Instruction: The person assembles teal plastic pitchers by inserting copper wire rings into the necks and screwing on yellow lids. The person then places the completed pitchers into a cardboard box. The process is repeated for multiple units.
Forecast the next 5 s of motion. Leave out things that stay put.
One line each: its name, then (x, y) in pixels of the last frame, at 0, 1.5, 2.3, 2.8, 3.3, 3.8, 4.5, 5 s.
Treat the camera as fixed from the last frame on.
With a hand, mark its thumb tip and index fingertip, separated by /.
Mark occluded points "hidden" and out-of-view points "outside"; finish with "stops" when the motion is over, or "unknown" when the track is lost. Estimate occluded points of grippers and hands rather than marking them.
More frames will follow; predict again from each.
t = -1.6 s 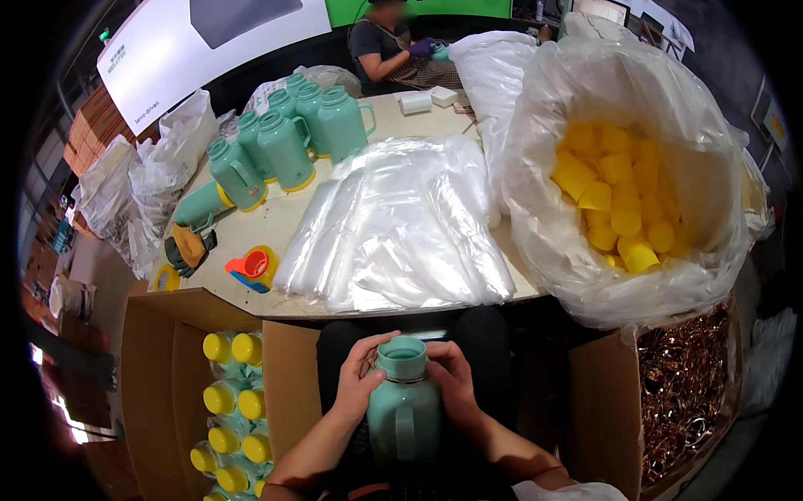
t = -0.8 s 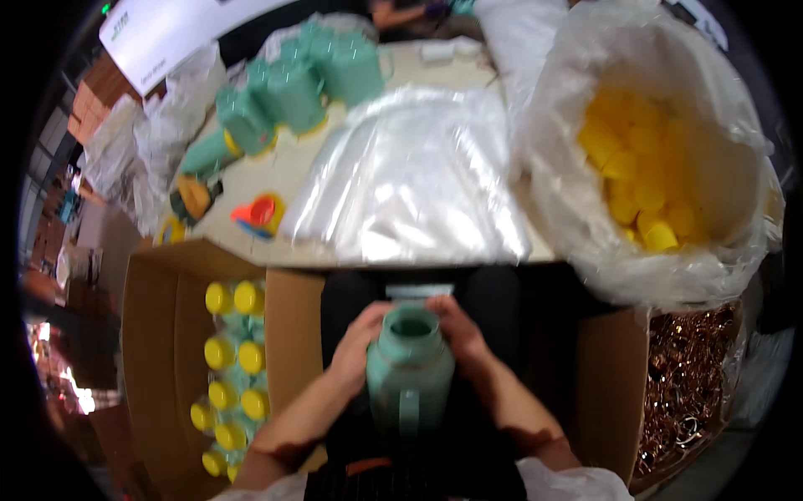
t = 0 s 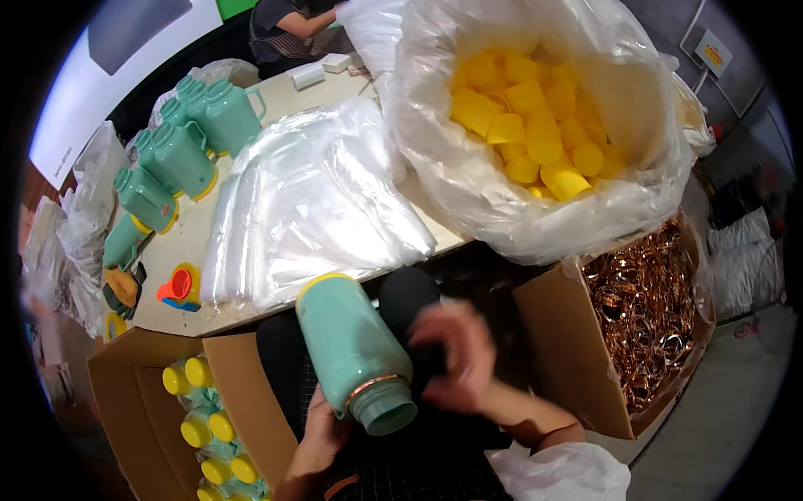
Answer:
teal plastic pitcher: (354, 351) (385, 369) (390, 367) (388, 367) (377, 360) (220, 391) (212, 464) hidden
yellow lid: hidden (355, 433) hidden hidden (349, 429) (339, 413) (208, 469) hidden
clear plastic bag: hidden (309, 217) (331, 240) (358, 272) (378, 293) (198, 405) (202, 460) hidden
left hand: (346, 390)/(345, 366) (332, 268)/(330, 243) (345, 249)/(342, 251) (342, 260)/(353, 268) (340, 325)/(327, 308) (266, 459)/(251, 452) (192, 474)/(185, 477) (175, 143)/(159, 130)
right hand: (413, 407)/(411, 349) (400, 334)/(382, 300) (372, 284)/(378, 287) (373, 272)/(377, 269) (446, 300)/(440, 303) (298, 451)/(269, 410) (308, 336)/(299, 318) (302, 344)/(296, 332)

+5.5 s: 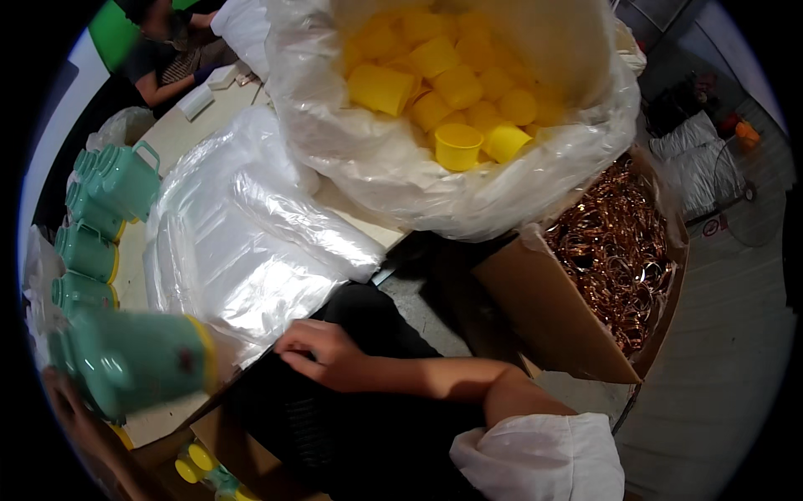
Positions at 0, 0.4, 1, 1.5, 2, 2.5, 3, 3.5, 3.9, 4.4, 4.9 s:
teal plastic pitcher: (186, 359) (333, 434) (339, 431) (348, 426) (347, 438) (349, 431) (349, 434) (353, 438) (344, 430) (328, 384) (291, 384)
copper ring: hidden hidden (581, 245) (381, 292) (295, 416) (288, 405) (324, 435) (334, 442) (325, 430) (358, 398) (344, 425)
yellow lid: hidden hidden hidden hidden hidden hidden hidden hidden hidden (452, 180) (397, 314)
right hand: (288, 363)/(286, 355) (587, 243)/(587, 240) (583, 246)/(584, 241) (420, 330)/(415, 323) (335, 423)/(325, 428) (335, 417)/(320, 423) (342, 430)/(337, 425) (332, 407)/(314, 397) (307, 398)/(292, 380) (406, 411)/(387, 376) (406, 307)/(415, 250)

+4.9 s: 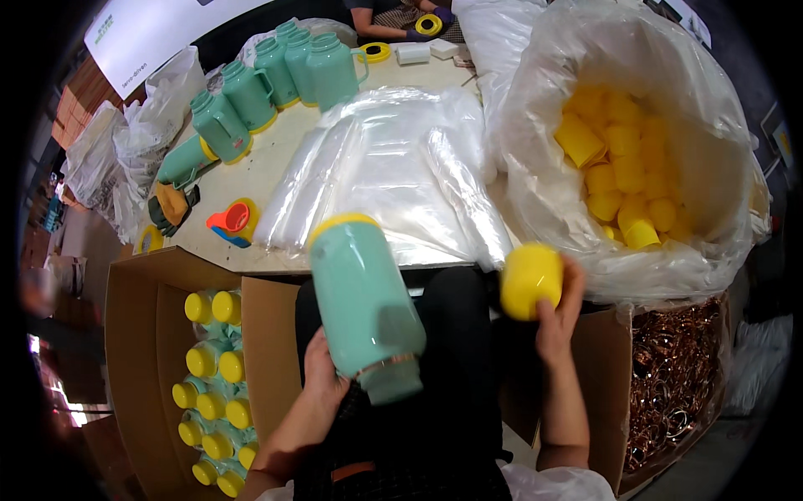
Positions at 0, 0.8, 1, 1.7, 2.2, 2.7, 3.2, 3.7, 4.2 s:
teal plastic pitcher: (365, 307) (422, 362) (438, 363) (420, 356) (413, 353) (419, 342) (385, 276) (200, 279) (197, 352)
yellow lid: (531, 282) (355, 395) (372, 381) (356, 401) (350, 406) (371, 389) (391, 373) (306, 329) (182, 345)
clear plastic bag: hidden (397, 187) (397, 187) (393, 194) (434, 224) (433, 288) (381, 274) (208, 286) (199, 353)
left hand: (342, 334)/(349, 320) (404, 249)/(403, 223) (373, 303)/(370, 296) (405, 226)/(402, 228) (410, 251)/(417, 267) (375, 364)/(358, 321) (375, 334)/(354, 288) (214, 376)/(206, 371) (208, 367)/(209, 367)
right hand: (523, 296)/(555, 259) (458, 337)/(447, 292) (472, 336)/(462, 295) (431, 286)/(434, 282) (447, 276)/(454, 277) (456, 365)/(455, 356) (387, 375)/(381, 355) (256, 392)/(243, 326) (419, 391)/(417, 363)

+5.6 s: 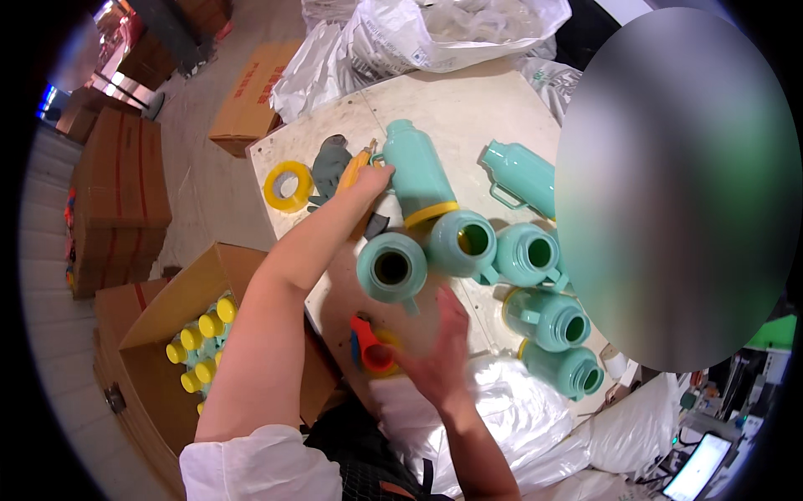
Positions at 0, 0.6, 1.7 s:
teal plastic pitcher: (418, 175) (420, 201) (302, 276)
teal plastic pitcher: (391, 268) (412, 314) (427, 319)
left hand: (392, 166)/(380, 173) (382, 188)/(384, 186) (257, 257)/(268, 246)
right hand: (398, 341)/(443, 292) (402, 347)/(426, 309) (499, 250)/(532, 217)

